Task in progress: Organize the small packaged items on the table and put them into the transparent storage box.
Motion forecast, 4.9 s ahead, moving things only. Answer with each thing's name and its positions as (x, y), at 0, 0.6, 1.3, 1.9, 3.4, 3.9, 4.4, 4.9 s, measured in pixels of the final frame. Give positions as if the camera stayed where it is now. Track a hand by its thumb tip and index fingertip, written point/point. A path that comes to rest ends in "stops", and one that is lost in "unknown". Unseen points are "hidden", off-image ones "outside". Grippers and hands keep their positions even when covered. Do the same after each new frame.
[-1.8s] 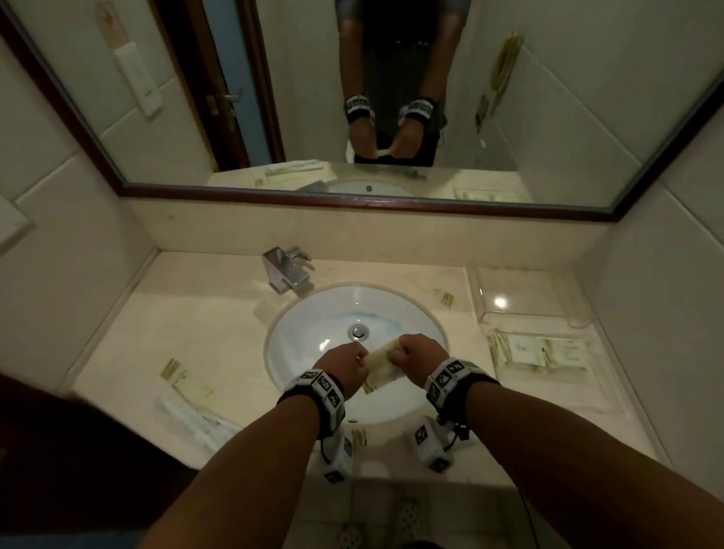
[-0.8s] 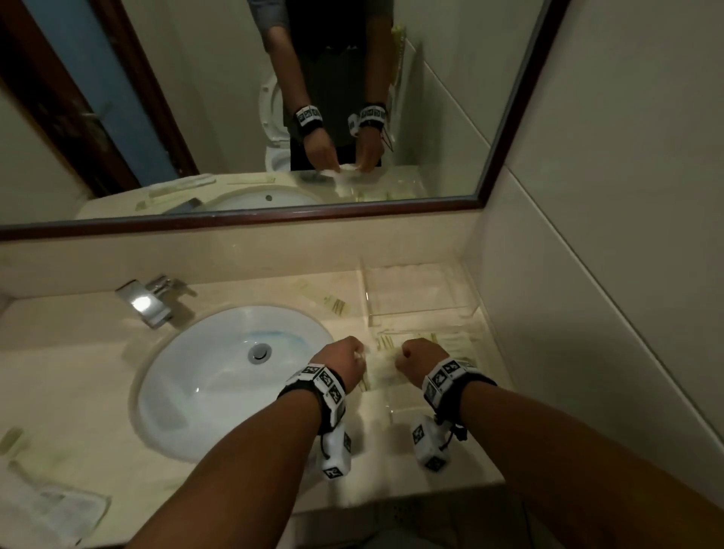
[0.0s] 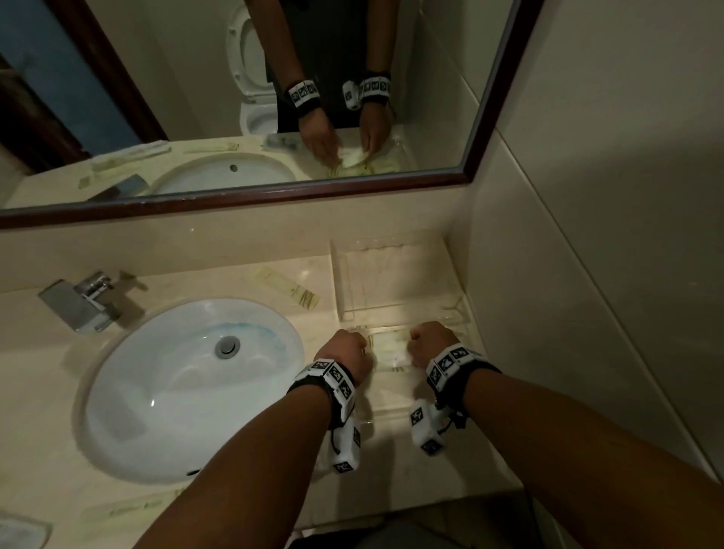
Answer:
razor in clear wrapper: (266, 480) (266, 480) (266, 480) (266, 480) (266, 480) (266, 480) (279, 471) (278, 454)
left hand: (364, 350)/(364, 349) (382, 363)/(377, 348) (381, 377)/(382, 350) (384, 371)/(380, 361) (141, 458)/(145, 437) (232, 465)/(226, 436) (265, 485)/(255, 452) (255, 453)/(254, 443)
right hand: (418, 351)/(415, 357) (405, 343)/(404, 352) (395, 363)/(384, 345) (394, 363)/(387, 341) (225, 456)/(220, 426) (270, 467)/(267, 426) (294, 463)/(291, 430) (297, 451)/(303, 445)

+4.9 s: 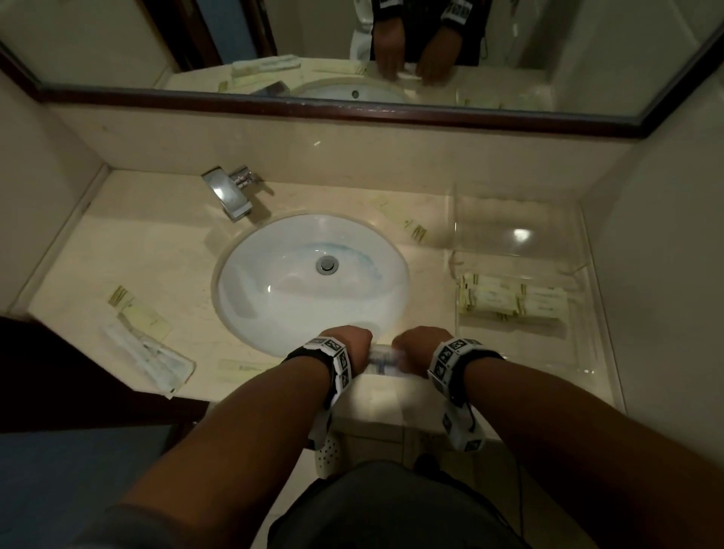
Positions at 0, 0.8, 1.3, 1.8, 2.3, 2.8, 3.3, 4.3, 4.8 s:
razor in clear wrapper: (385, 359) (483, 286) (532, 287) (575, 302) (588, 315) (581, 313) (576, 312) (573, 307) (568, 305)
left hand: (364, 352)/(361, 345) (466, 272)/(465, 263) (510, 286)/(526, 297) (542, 294)/(568, 294) (538, 320)/(545, 312) (539, 337)/(548, 320) (528, 340)/(541, 316) (532, 342)/(551, 318) (536, 330)/(549, 327)
right hand: (401, 360)/(403, 358) (489, 302)/(502, 297) (521, 302)/(530, 307) (562, 318)/(576, 317) (590, 321)/(602, 318) (585, 318)/(594, 315) (583, 316)/(589, 313) (565, 320)/(569, 309) (554, 317)/(577, 311)

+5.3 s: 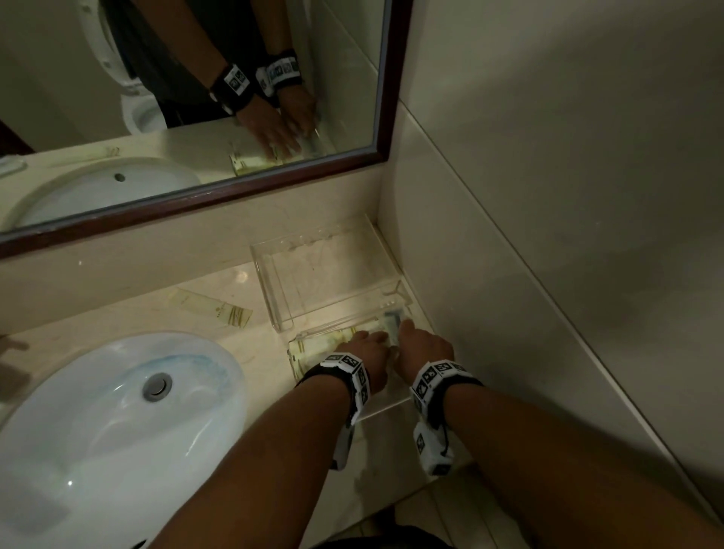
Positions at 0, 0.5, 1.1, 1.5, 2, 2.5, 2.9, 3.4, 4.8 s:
left hand: (379, 370)/(391, 350) (378, 356)/(379, 343) (373, 338)/(364, 308) (381, 347)/(373, 338) (393, 353)/(379, 329) (381, 377)/(375, 354) (379, 380)/(372, 364) (377, 381)/(378, 361) (376, 382)/(383, 360)
right hand: (400, 344)/(405, 332) (405, 341)/(400, 331) (404, 342)/(393, 335) (403, 332)/(396, 332) (393, 333)/(398, 330) (418, 334)/(414, 326) (418, 335)/(418, 328) (403, 353)/(401, 328) (389, 358)/(391, 325)

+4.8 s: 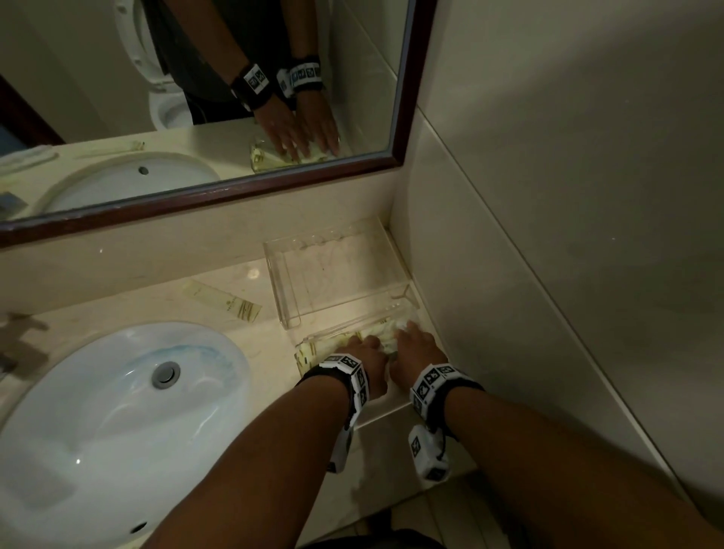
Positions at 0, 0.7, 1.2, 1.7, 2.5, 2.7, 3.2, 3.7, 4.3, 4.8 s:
razor in clear wrapper: (405, 325) (403, 318) (409, 316) (409, 332) (405, 332) (406, 331) (416, 337) stops
left hand: (379, 384)/(387, 363) (380, 431)/(384, 359) (364, 423)/(379, 360) (373, 411)/(374, 361) (361, 423)/(350, 354) (359, 422)/(351, 352) (358, 420)/(354, 352) (358, 416)/(351, 344) (355, 415)/(351, 347) (328, 397)/(312, 346)
right hand: (393, 361)/(397, 329) (391, 350)/(395, 330) (398, 351)/(400, 317) (403, 368)/(406, 325) (402, 378)/(403, 325) (403, 369)/(403, 332) (385, 373)/(384, 359) (380, 383)/(361, 347) (391, 374)/(378, 339) (358, 370)/(345, 328)

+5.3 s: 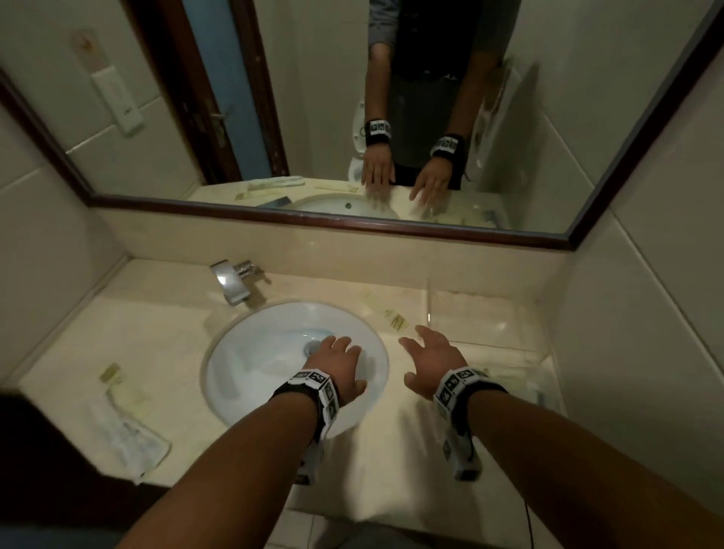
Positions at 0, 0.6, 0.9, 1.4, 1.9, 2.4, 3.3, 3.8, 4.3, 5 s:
long pale yellow toiletry packet: (248, 456) (248, 456) (248, 456) (233, 457) (248, 459) (306, 424) (456, 409) (459, 428) (467, 443) (467, 443)
left hand: (364, 380)/(357, 344) (236, 396)/(234, 367) (206, 431)/(206, 400) (183, 473)/(194, 453) (194, 461)/(212, 434) (262, 417)/(265, 413) (434, 390)/(436, 390) (432, 402)/(444, 404) (468, 401)/(470, 385) (472, 419)/(471, 391)
right hand: (407, 374)/(405, 336) (300, 395)/(301, 358) (269, 428)/(268, 392) (241, 460)/(242, 439) (254, 456)/(256, 443) (316, 415)/(313, 413) (491, 405)/(485, 404) (508, 427)/(493, 426) (518, 412)/(523, 403) (518, 413)/(526, 400)

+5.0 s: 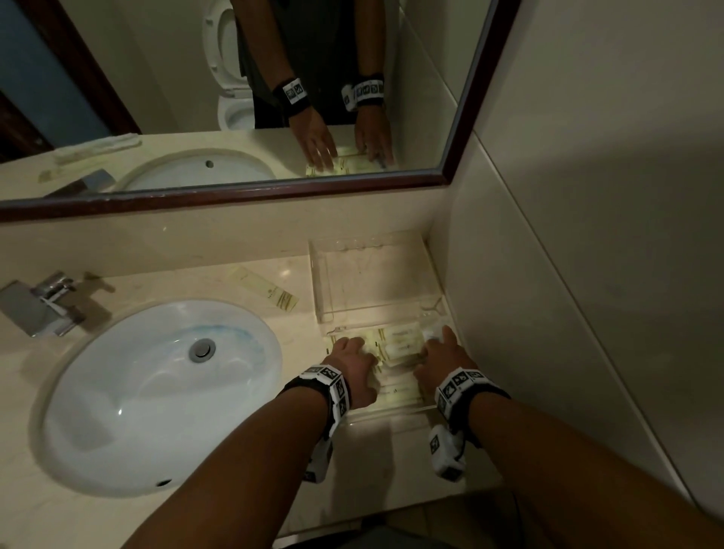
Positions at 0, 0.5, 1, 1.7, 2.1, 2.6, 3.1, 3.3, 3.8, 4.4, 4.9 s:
slim pale yellow sachet: (266, 289) (266, 289) (266, 289) (266, 289) (266, 289) (266, 289) (266, 289) (266, 289) (266, 289) (236, 288) (252, 316)
left hand: (373, 393)/(371, 360) (372, 394)/(371, 359) (370, 395)/(371, 359) (358, 390)/(358, 358) (330, 388)/(327, 358) (241, 386)/(240, 361) (207, 342)/(209, 320) (207, 337)/(210, 317) (204, 316)/(209, 299) (201, 314)/(207, 293) (218, 316)/(230, 285)
right hand: (419, 370)/(427, 351) (415, 367)/(420, 350) (416, 359)/(425, 337) (399, 354)/(395, 329) (354, 354)/(348, 328) (281, 359)/(277, 334) (244, 326)/(253, 309) (245, 321)/(252, 305) (257, 300)/(263, 280) (255, 297)/(259, 292) (272, 317)/(273, 316)

